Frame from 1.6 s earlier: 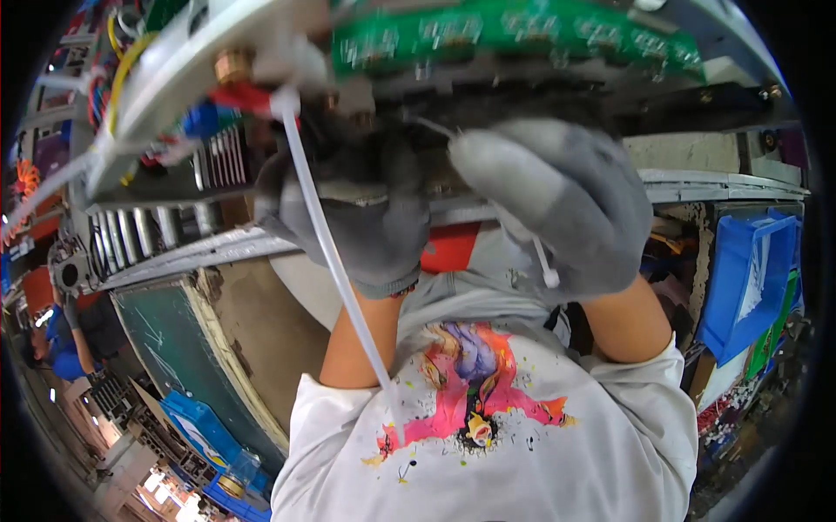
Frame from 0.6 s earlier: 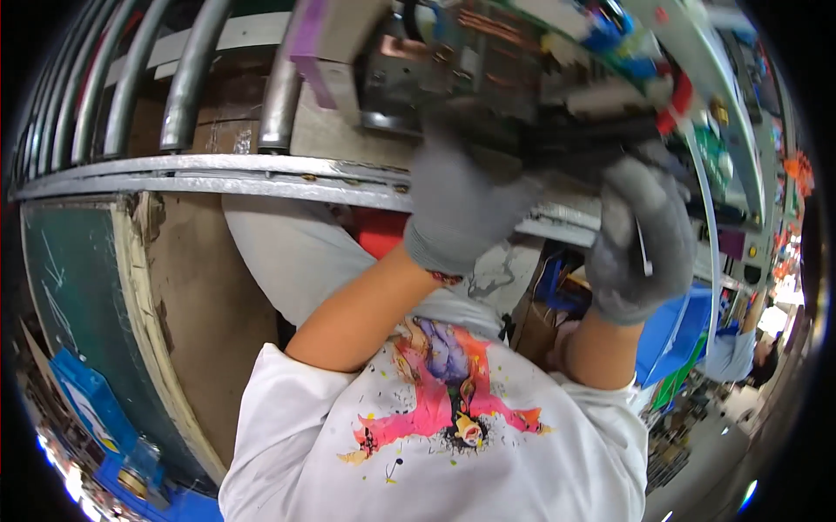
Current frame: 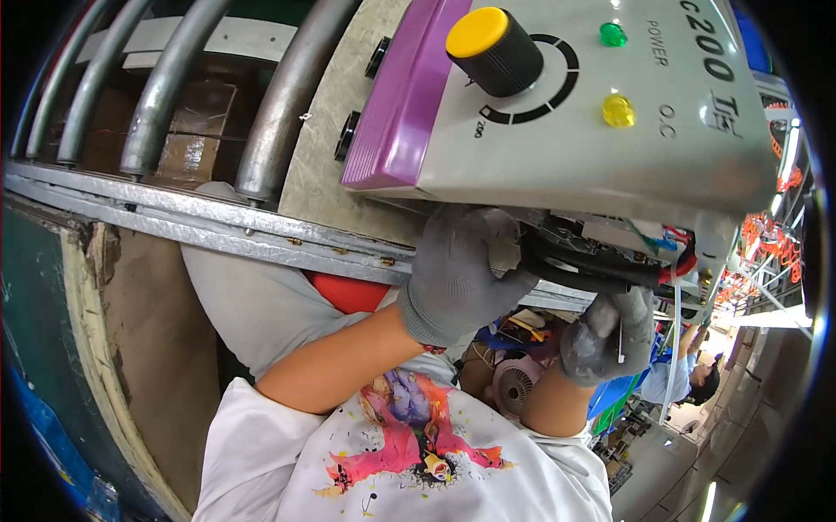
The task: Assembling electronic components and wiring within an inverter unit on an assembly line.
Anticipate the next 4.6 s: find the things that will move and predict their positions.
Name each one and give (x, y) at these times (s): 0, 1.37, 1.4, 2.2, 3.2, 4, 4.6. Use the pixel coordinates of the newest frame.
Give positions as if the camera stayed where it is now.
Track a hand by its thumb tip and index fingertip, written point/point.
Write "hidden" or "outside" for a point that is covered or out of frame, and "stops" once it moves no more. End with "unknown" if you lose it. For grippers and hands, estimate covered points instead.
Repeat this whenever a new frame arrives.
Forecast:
white zip tie: (620, 337) (604, 330) (599, 329) (553, 286) (482, 258) (503, 249) (506, 234)
left hand: (524, 264)/(507, 223) (532, 266)/(502, 224) (533, 267)/(502, 224) (483, 233)/(489, 215) (476, 259)/(482, 246) (507, 243)/(510, 242) (504, 261)/(510, 254)
right hand: (603, 306)/(620, 270) (580, 294)/(592, 266) (575, 290)/(588, 263) (538, 283)/(554, 262) (505, 278)/(519, 270) stops

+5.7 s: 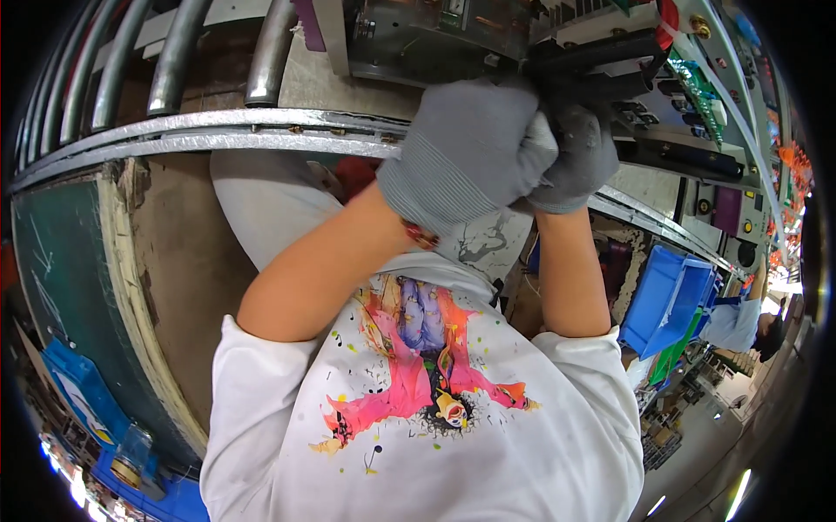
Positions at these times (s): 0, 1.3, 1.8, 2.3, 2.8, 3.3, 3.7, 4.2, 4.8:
white zip tie: hidden (486, 62) (442, 48) (474, 72) (515, 107) stops
white zip tie: hidden hidden hidden hidden hidden hidden (606, 172) (608, 175) (591, 113)
left hand: (542, 126)/(520, 118) (503, 38)/(474, 7) (476, 24)/(458, 1) (466, 72)/(446, 22) (524, 276)/(537, 244) (547, 192)/(565, 162) (543, 147)/(556, 113) (536, 136)/(557, 114) (556, 141)/(574, 121)
right hand: (528, 109)/(549, 86) (445, 90)/(445, 66) (419, 112)/(429, 101) (472, 264)/(472, 252) (667, 286)/(672, 278) (704, 322)/(713, 312) (596, 199)/(602, 198) (599, 202)/(601, 197) (567, 143)/(572, 122)

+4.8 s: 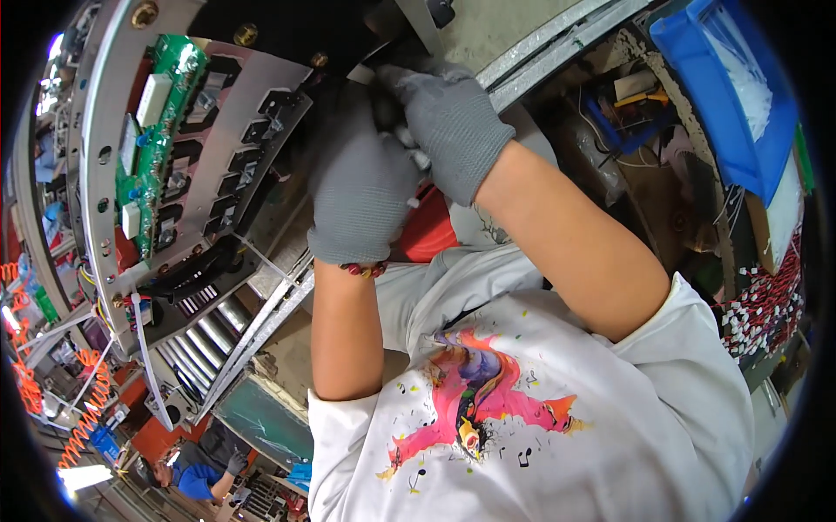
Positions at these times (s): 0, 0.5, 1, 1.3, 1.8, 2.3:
white zip tie: (375, 56) hidden hidden hidden hidden (408, 141)
left hand: (386, 125)/(374, 87) (415, 134)/(410, 129) (381, 142)/(366, 91) (380, 137)/(363, 91) (379, 137)/(382, 107) (384, 134)/(396, 108)
right hand: (401, 104)/(386, 80) (387, 111)/(374, 106) (396, 89)/(395, 83) (392, 96)/(399, 86) stops

